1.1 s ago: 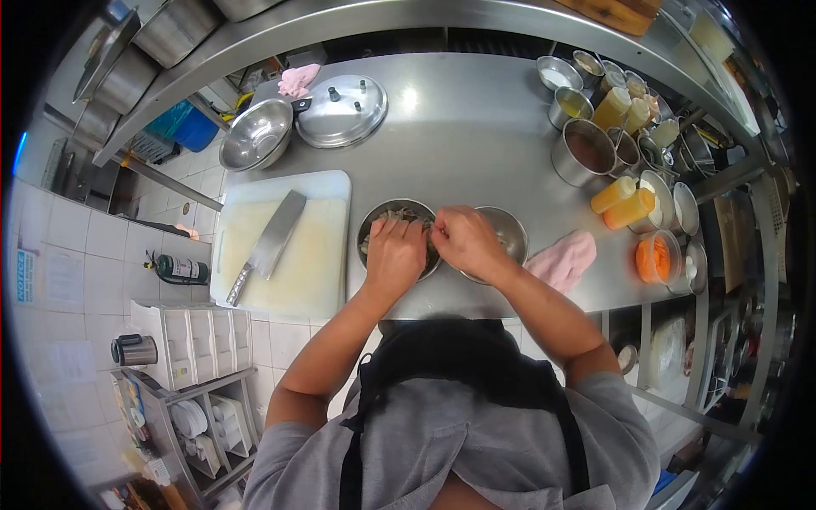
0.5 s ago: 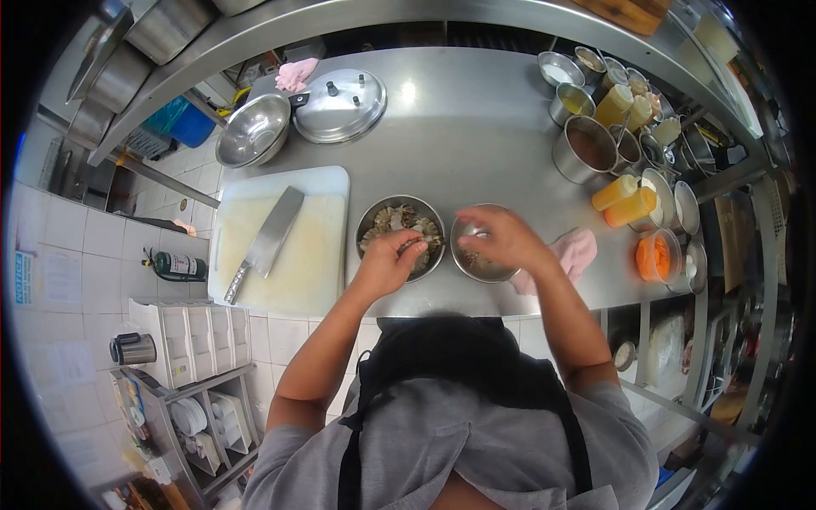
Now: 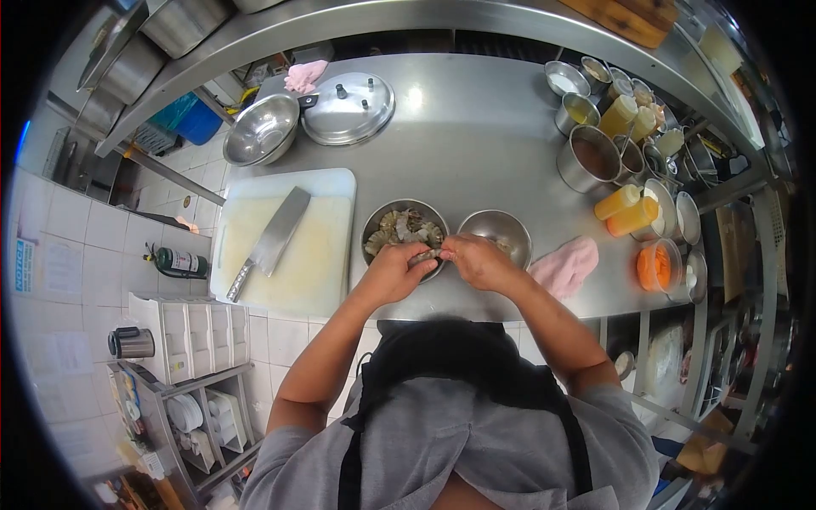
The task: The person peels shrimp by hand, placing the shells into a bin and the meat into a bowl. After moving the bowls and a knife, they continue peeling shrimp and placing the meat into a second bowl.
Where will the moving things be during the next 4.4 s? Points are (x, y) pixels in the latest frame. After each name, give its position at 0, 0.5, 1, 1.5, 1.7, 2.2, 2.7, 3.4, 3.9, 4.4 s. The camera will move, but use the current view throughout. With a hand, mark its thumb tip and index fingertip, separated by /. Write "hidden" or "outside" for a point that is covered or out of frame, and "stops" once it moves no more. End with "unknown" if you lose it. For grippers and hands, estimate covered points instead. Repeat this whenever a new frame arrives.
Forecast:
raw grey shrimp: (427, 255) (389, 249) (403, 258) hidden hidden hidden hidden hidden hidden hidden
raw grey shrimp: hidden hidden (422, 228) (427, 236) (425, 233) (403, 241) (400, 248) (402, 250) (403, 252) (406, 246)
translucent shrimp shell: (441, 254) (455, 225) hidden hidden hidden hidden hidden hidden hidden hidden
left hand: (431, 263)/(426, 255) (390, 248)/(388, 236) (397, 267)/(390, 256) (398, 241)/(402, 228) (409, 246)/(417, 235) (401, 247)/(396, 252) (396, 252)/(395, 256) (398, 250)/(395, 260) (399, 252)/(398, 266) (402, 253)/(404, 251)
right hand: (446, 254)/(448, 252) (469, 217)/(469, 217) (433, 231)/(429, 218) (425, 248)/(427, 225) (434, 239)/(429, 232) (414, 255)/(409, 236) (413, 257)/(414, 251) (417, 251)/(418, 245) (414, 246)/(416, 241) (415, 238)/(415, 244)

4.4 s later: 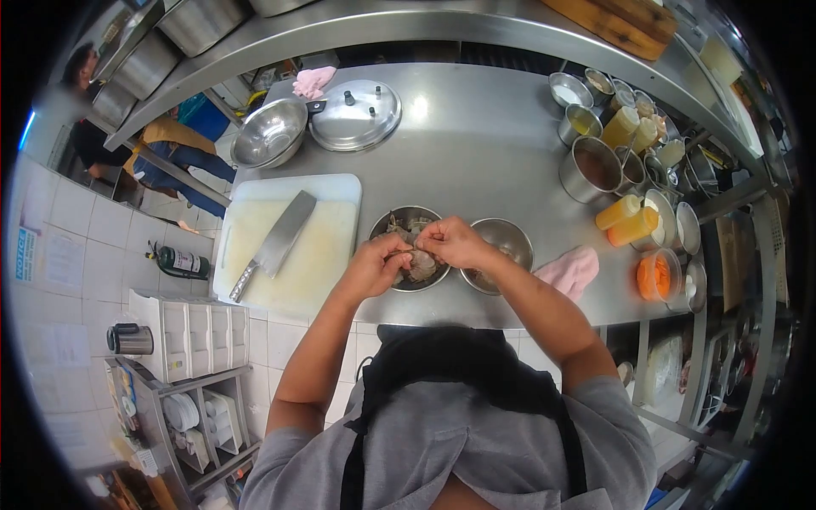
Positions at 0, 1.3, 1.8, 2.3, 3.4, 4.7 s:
raw grey shrimp: (411, 251) (413, 246) (421, 260) (422, 260) (412, 235) (423, 234)
left hand: (407, 258)/(408, 256) (414, 254)/(414, 237) (421, 282)/(427, 270) (420, 278)/(426, 258) (406, 237)/(405, 240) (407, 237)/(409, 246)
right hand: (419, 243)/(419, 249) (420, 251)/(416, 241) (423, 270)/(410, 258) (423, 264)/(405, 251) (420, 238)/(411, 239) (414, 246)/(418, 254)

